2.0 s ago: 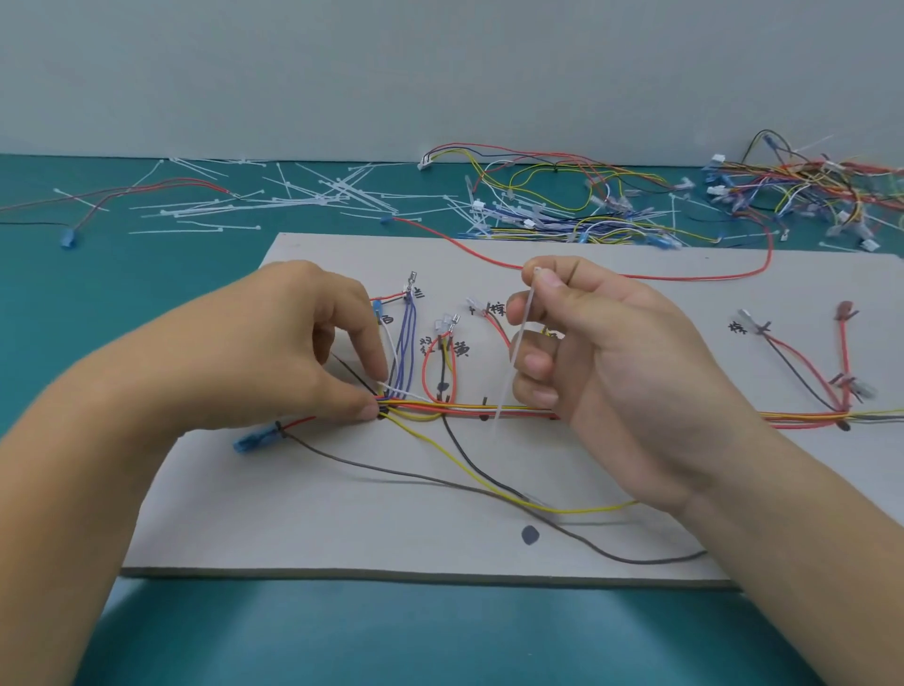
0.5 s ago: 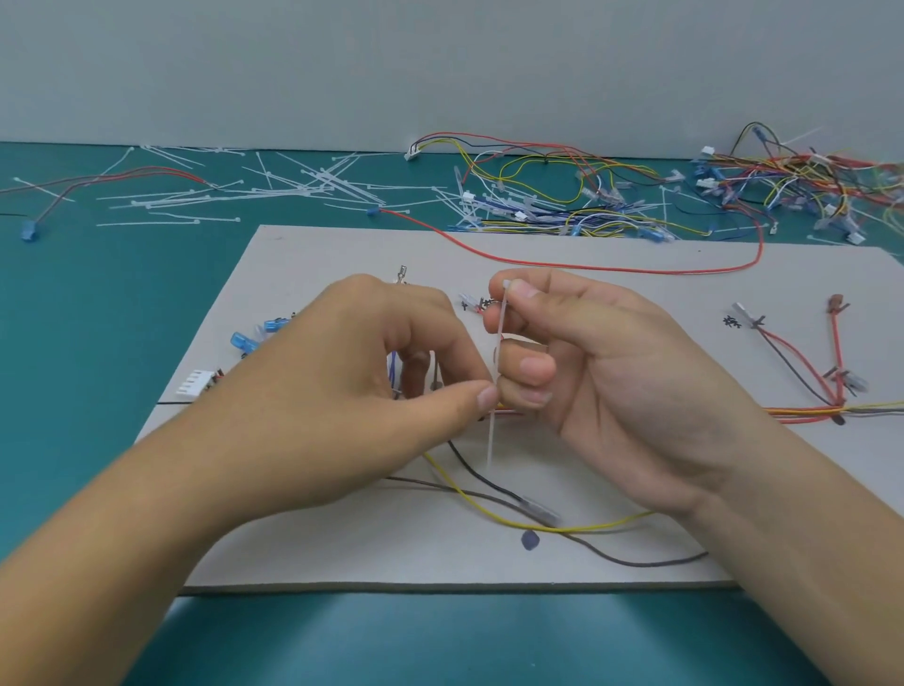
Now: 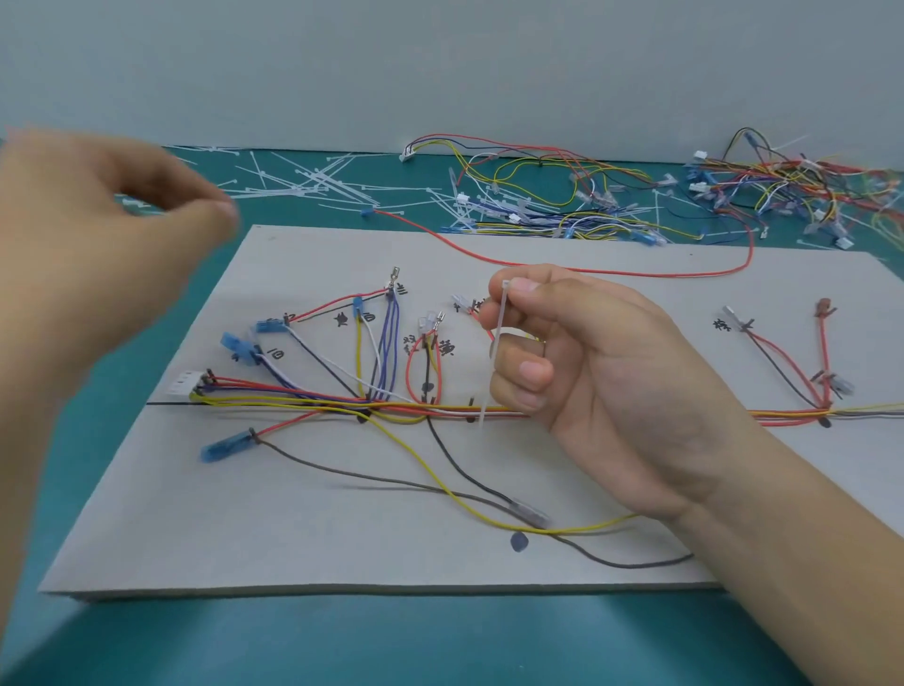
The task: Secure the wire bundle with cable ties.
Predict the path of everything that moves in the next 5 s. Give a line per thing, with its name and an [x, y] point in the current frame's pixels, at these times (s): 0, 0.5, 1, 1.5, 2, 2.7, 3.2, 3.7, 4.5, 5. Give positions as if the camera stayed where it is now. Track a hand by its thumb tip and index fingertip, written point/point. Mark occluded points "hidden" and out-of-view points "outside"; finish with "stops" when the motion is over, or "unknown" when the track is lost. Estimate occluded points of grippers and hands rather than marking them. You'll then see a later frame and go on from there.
white cable tie: [493, 356] [494, 361] [482, 380] [490, 362] [508, 346] [485, 358] [452, 358] [476, 368] [491, 354] [480, 345]
white cardboard layout board: [545, 407] [545, 407] [546, 410] [597, 422] stops
multicolored wire harness: [470, 412] [470, 412] [470, 412] [470, 412] [470, 412] [470, 412] [470, 412] [470, 412] [541, 427] [539, 428]
left hand: [217, 206]/[222, 206] [254, 289]/[225, 304] [252, 311]/[177, 341] [318, 312]/[260, 335] [453, 347]/[461, 348] [482, 370]/[483, 389] [456, 350]/[457, 373] [470, 376]/[462, 410] [439, 393]/[454, 387] [450, 432]/[469, 395]
right hand: [504, 297]/[493, 296] [503, 305]/[491, 308] [488, 320]/[476, 327] [494, 315]/[486, 321] [528, 275]/[510, 271] [514, 283]/[498, 283] [473, 328]/[476, 331] [489, 317]/[488, 321] [498, 310]/[502, 304] [495, 308]/[497, 297]

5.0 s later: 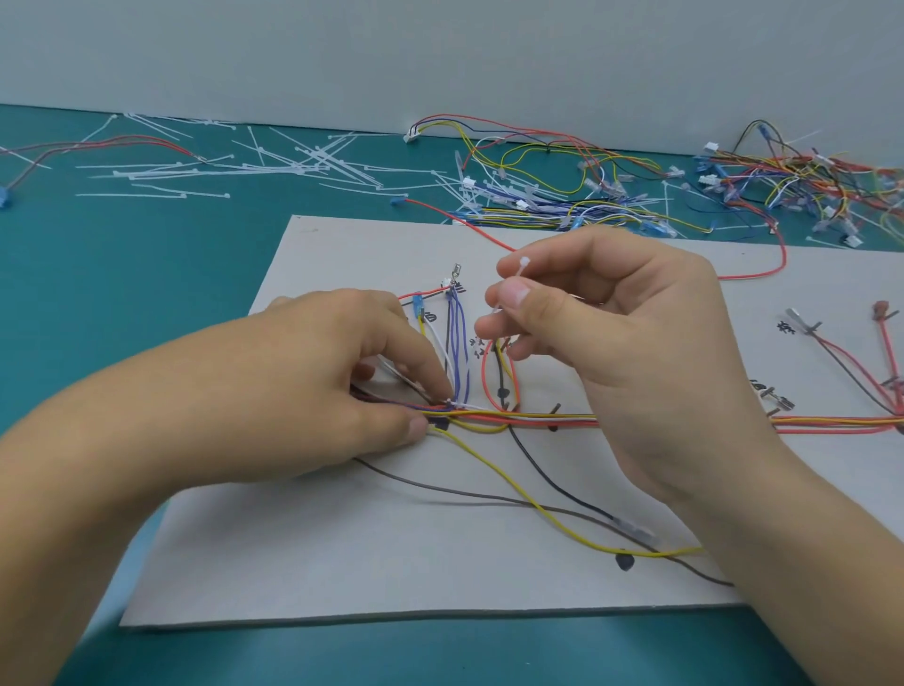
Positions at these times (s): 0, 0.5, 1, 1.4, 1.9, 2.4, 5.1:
white cable tie: [492, 332] [471, 331] [459, 332] [449, 365] [446, 367] [451, 365] [452, 398]
multicolored wire harness: [552, 420] [549, 421] [549, 420] [532, 422] [527, 423] [535, 425] hidden
left hand: [459, 421]/[478, 384] [448, 394]/[474, 392] [450, 409]/[452, 376] [445, 408]/[448, 379] [446, 408]/[451, 371] [426, 401]/[444, 350] unknown
right hand: [508, 294]/[512, 281] [493, 285]/[499, 282] [478, 280]/[482, 279] [462, 319]/[466, 317] [450, 326]/[458, 319] [471, 317]/[469, 309] [471, 370]/[477, 367]

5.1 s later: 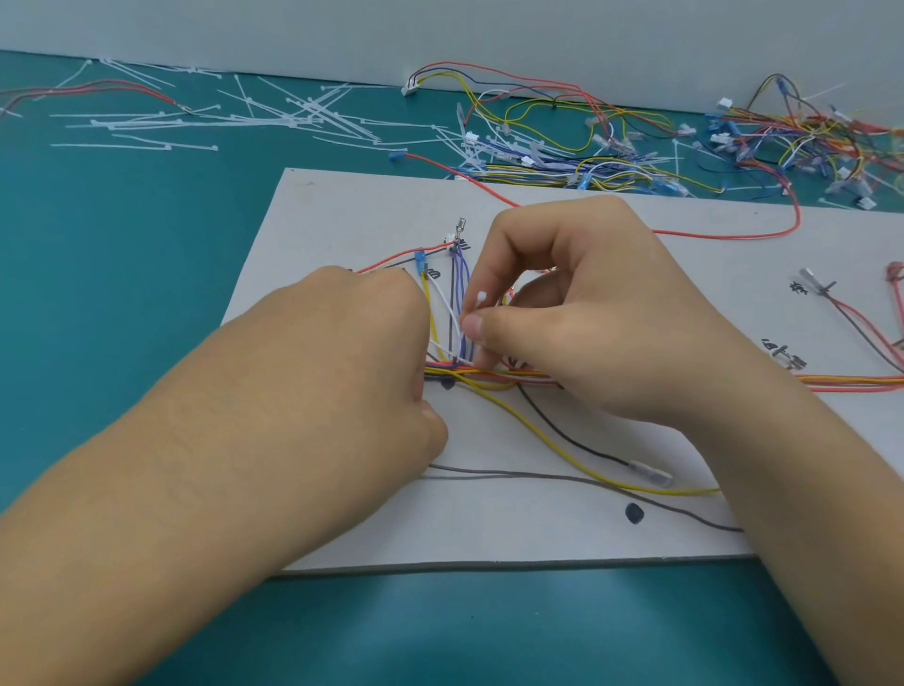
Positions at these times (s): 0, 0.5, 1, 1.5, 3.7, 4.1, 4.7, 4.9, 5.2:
white cable tie: [459, 354] [461, 348] [466, 341] [465, 344] [452, 357] [449, 358] [448, 358] [438, 363] [459, 361]
multicolored wire harness: hidden [543, 377] [549, 377] [549, 377] [517, 377] stops
right hand: [479, 325]/[486, 320] [474, 318]/[482, 309] [481, 310]/[488, 302] [482, 312]/[486, 305] [466, 320]/[472, 317] [464, 321]/[468, 316] [466, 322]/[469, 325] [466, 321]/[466, 328] [460, 332]/[462, 341]

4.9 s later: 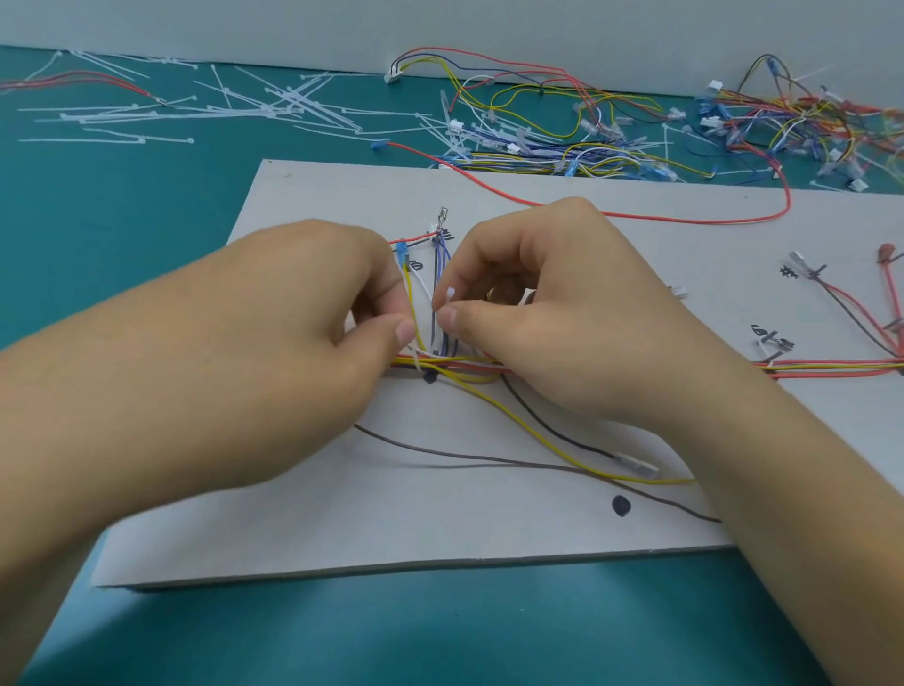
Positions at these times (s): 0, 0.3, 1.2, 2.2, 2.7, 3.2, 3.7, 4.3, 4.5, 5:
white cable tie: [418, 356] [439, 354] [443, 332] [442, 327] [441, 335] [443, 336] [437, 343] [435, 328] [439, 322] [434, 316]
multicolored wire harness: [501, 369] [501, 369] [501, 369] [501, 369] [501, 369] [501, 369] [501, 369] [522, 368] [533, 369] [520, 368]
left hand: [413, 312]/[399, 339] [463, 291]/[455, 318] [421, 350]/[454, 338] [420, 333]/[418, 308] [421, 334]/[420, 308] [424, 332]/[422, 310] [442, 330]/[442, 320] [434, 341]/[419, 358] [436, 346]/[426, 360] [438, 353]/[434, 356]
right hand: [448, 313]/[447, 320] [441, 325]/[443, 334] [452, 310]/[452, 326] [448, 335]/[453, 340] [460, 324]/[440, 343] [458, 332]/[456, 335] [462, 321]/[454, 329] [467, 297]/[461, 310] [478, 279]/[474, 295] [453, 267]/[450, 279]

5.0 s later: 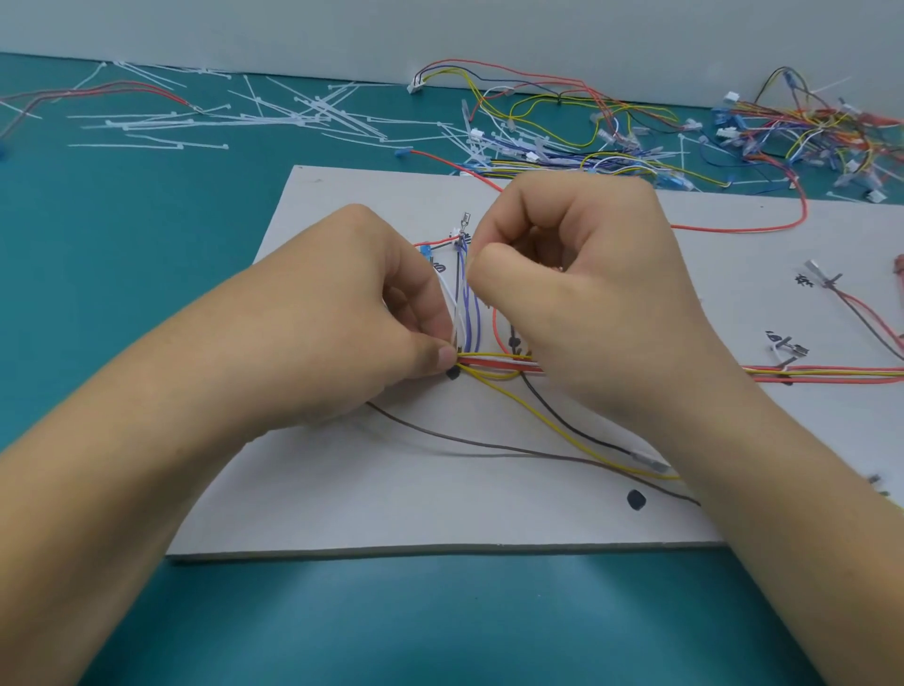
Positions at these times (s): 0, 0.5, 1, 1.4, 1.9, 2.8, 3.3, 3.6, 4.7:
multicolored wire harness: [540, 366] [547, 366] [514, 365] [544, 367] [549, 367] [483, 365] [568, 365] [555, 370] [555, 368]
left hand: [462, 350]/[459, 352] [463, 348]/[462, 338] [461, 350]/[453, 348] [466, 351]/[463, 341] [467, 350]/[475, 332] [462, 352]/[456, 341] [479, 355]/[463, 330] [509, 363]/[489, 345] [427, 349]/[463, 351]
right hand: [479, 268]/[476, 279] [478, 280]/[496, 304] [481, 273]/[508, 290] [465, 271]/[491, 291] [468, 303]/[479, 317] [477, 313]/[486, 330] [512, 287]/[515, 307] [529, 335]/[533, 349] [544, 348]/[549, 355]

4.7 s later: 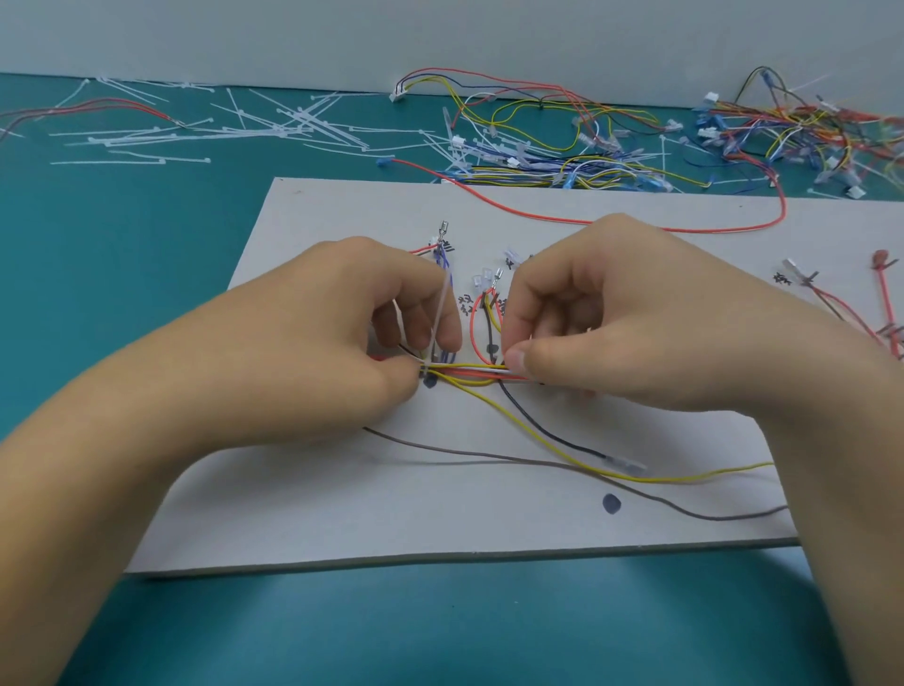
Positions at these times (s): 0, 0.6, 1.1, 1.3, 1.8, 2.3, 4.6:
white cable tie: hidden hidden hidden hidden hidden [479, 149] [435, 274]
multicolored wire harness: [525, 375] [477, 373] [484, 375] [544, 372] stops
left hand: [401, 359]/[438, 359] [464, 359]/[443, 352] [472, 383]/[452, 348] [469, 382]/[456, 343] [462, 380]/[452, 343] [464, 374]/[441, 348] [491, 281]/[491, 269]
right hand: [518, 355]/[522, 362] [491, 417]/[496, 425] [493, 355]/[486, 370] [500, 205]/[489, 222] [463, 177]/[485, 163] [523, 145]/[536, 157] [546, 272]/[520, 249]

